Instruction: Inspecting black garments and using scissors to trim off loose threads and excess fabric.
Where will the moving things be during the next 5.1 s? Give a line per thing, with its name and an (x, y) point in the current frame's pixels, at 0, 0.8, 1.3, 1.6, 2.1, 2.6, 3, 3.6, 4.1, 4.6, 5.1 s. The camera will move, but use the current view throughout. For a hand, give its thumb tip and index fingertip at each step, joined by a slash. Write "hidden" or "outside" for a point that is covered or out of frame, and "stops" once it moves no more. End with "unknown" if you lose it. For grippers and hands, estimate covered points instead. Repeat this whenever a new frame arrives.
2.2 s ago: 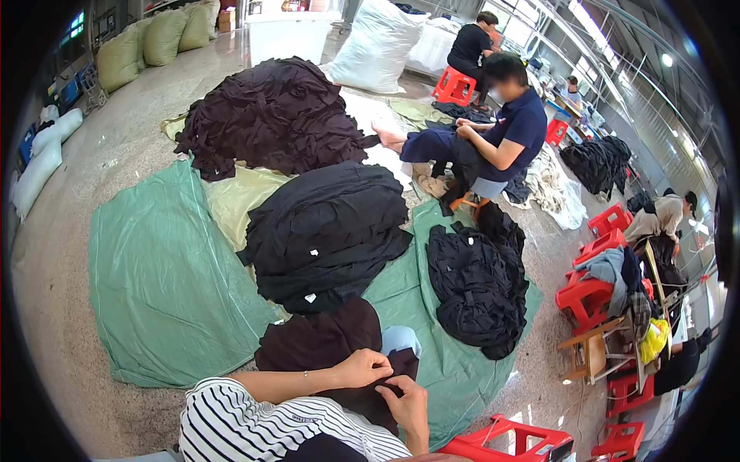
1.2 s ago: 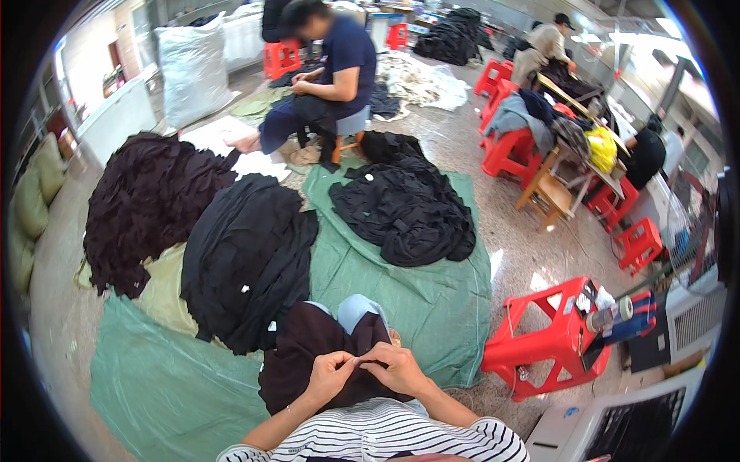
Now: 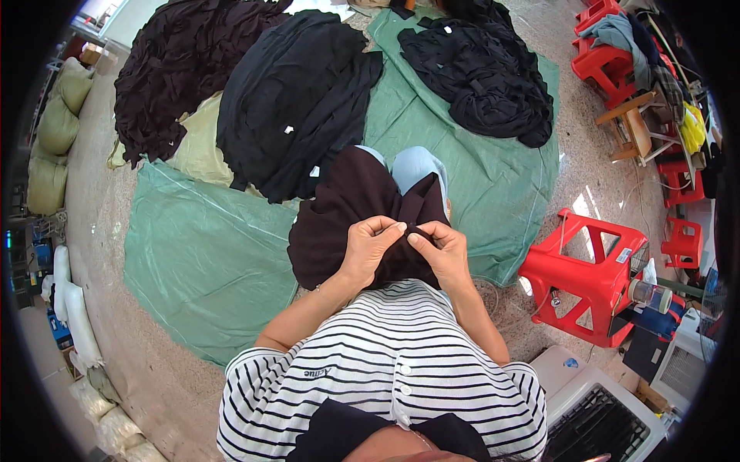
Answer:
dark maroon buttoned garment: (356, 210) (355, 212) (354, 214) (355, 205) (406, 241) (404, 235) (402, 228) (418, 251) (404, 251) (406, 254) (402, 248)
left hand: (401, 225)/(403, 229) (404, 209)/(404, 218) (408, 212)/(409, 224) (410, 198)/(414, 207) (407, 186)/(399, 200) (403, 177)/(398, 189) (403, 178)/(403, 182) (432, 209)/(430, 205) (425, 227)/(427, 222) (427, 236)/(422, 236) (416, 239)/(418, 236)
right hand: (411, 235)/(411, 235) (418, 229)/(414, 233) (417, 231)/(415, 236) (408, 234)/(411, 231) (407, 239)/(415, 231) (409, 229)/(415, 227) (403, 239)/(407, 234) (449, 231)/(447, 230) (425, 238)/(435, 234) (424, 244)/(433, 244) (418, 247)/(425, 243)

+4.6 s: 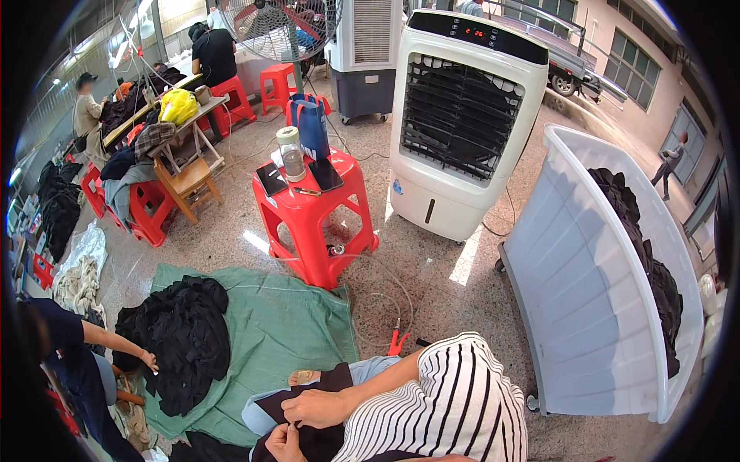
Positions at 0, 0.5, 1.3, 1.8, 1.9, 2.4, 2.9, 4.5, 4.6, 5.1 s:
dark maroon buttoned garment: (314, 437) (314, 437) outside outside (293, 424) hidden hidden hidden hidden hidden
dark maroon buttoned garment: hidden hidden hidden hidden hidden outside (318, 453) (285, 442) (292, 441) (299, 451)
left hand: (294, 425)/(296, 427) (303, 428)/(303, 425) (294, 428)/(298, 427) (338, 455)/(274, 445) (357, 446)/(308, 432) unknown
right hand: (302, 425)/(299, 420) (308, 427)/(302, 423) (289, 422)/(297, 422) (289, 440)/(273, 451) (253, 445)/(237, 450) (238, 398)/(222, 396) (312, 383)/(303, 377) (230, 316)/(232, 314) (238, 329)/(238, 325) (283, 401)/(277, 401)

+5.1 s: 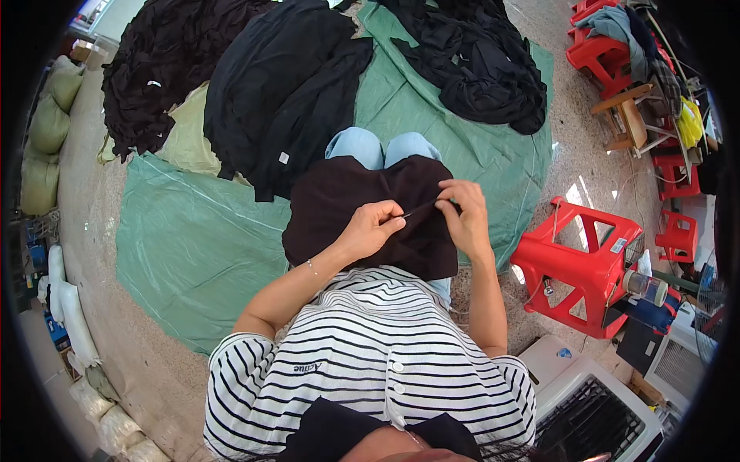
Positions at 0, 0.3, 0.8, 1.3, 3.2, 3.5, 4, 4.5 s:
dark maroon buttoned garment: (376, 214) (367, 207) (361, 202) (355, 202) (373, 203) (376, 206) (396, 198) (424, 225)
left hand: (406, 223)/(401, 224) (394, 204)/(392, 213) (461, 186)/(454, 182) (409, 206)/(408, 210) (415, 208)/(399, 220) (405, 207)/(403, 217) (400, 221)/(398, 227) (400, 214)/(394, 219)
right hand: (440, 206)/(442, 199) (423, 184)/(432, 182) (436, 223)/(444, 218) (418, 220)/(418, 210) (388, 246)/(392, 238) (405, 250)/(411, 242) (408, 234)/(413, 227) (397, 231)/(409, 224)

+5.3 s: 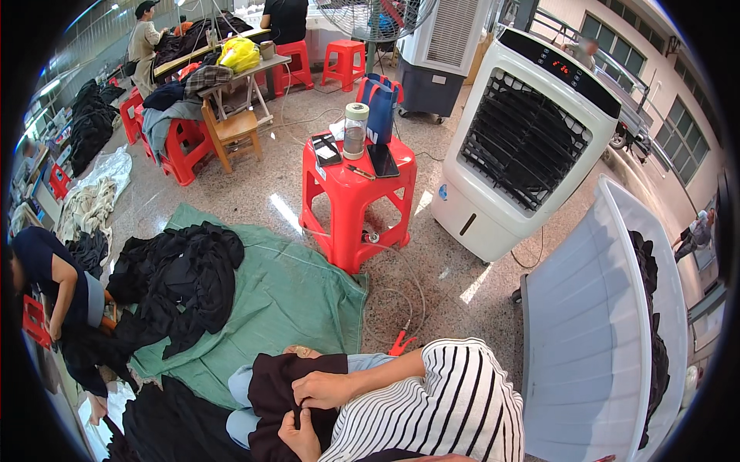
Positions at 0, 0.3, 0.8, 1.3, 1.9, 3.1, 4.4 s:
dark maroon buttoned garment: (287, 398) (287, 398) (289, 399) (293, 399) (292, 396) (281, 441) (280, 445)
left hand: (302, 410)/(304, 413) (296, 409)/(295, 409) (304, 424)/(292, 410) (280, 411)/(295, 404) (270, 404)/(278, 409) (247, 426)/(249, 422) (288, 416)/(295, 420)
right hand: (307, 407)/(302, 404) (302, 404)/(298, 400) (297, 413)/(298, 408) (300, 421)/(300, 418) (305, 430)/(299, 423) (295, 410)/(290, 408) (293, 412)/(280, 414)

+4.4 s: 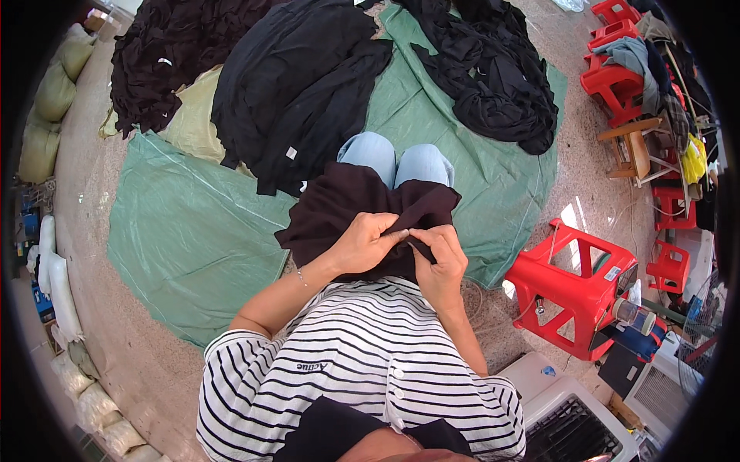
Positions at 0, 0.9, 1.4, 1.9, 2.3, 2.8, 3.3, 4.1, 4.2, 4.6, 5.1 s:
dark maroon buttoned garment: (364, 214) (365, 218) (361, 236) (329, 181) hidden hidden hidden hidden hidden hidden hidden
dark maroon buttoned garment: hidden hidden hidden hidden (380, 234) (380, 234) (406, 227) (396, 221) (395, 221) (393, 223) (383, 212)
left hand: (409, 234)/(400, 237) (404, 233)/(410, 231) (412, 299)/(420, 188) (229, 151)/(235, 125) (190, 28)/(184, 11) (367, 196)/(373, 193) (372, 204)/(372, 197) (429, 185)/(440, 194) (434, 200)/(436, 204) (419, 200)/(421, 209) (425, 182)/(419, 181)
right hand: (416, 242)/(418, 231) (414, 235)/(417, 239) (434, 295)/(444, 272) (529, 181)/(529, 157) (451, 221)/(452, 207) (443, 243)/(461, 223) (515, 227)/(521, 217) (437, 222)/(445, 210) (457, 210)/(461, 199) (479, 180)/(475, 167) (414, 221)/(429, 215)

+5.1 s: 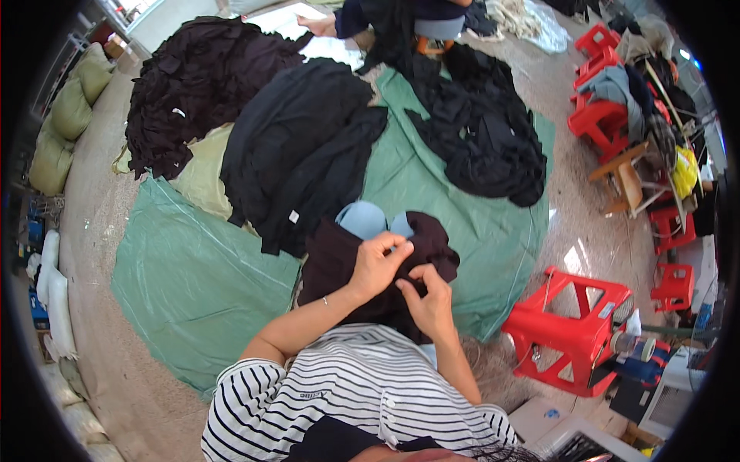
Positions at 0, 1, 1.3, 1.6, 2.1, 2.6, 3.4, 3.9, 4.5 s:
left hand: (409, 247)/(405, 247) (407, 280)/(406, 276) (402, 277)/(401, 274) (410, 276)/(412, 278) (410, 269)/(412, 279) (414, 259)/(414, 263) (405, 275)/(407, 283) (401, 282)/(399, 282) (402, 288)/(401, 288)
right hand: (400, 283)/(413, 277) (413, 276)/(415, 272) (410, 273)/(412, 272) (415, 274)/(416, 271) (391, 290)/(396, 284) (400, 295)/(407, 291) (413, 289)/(415, 284) stops

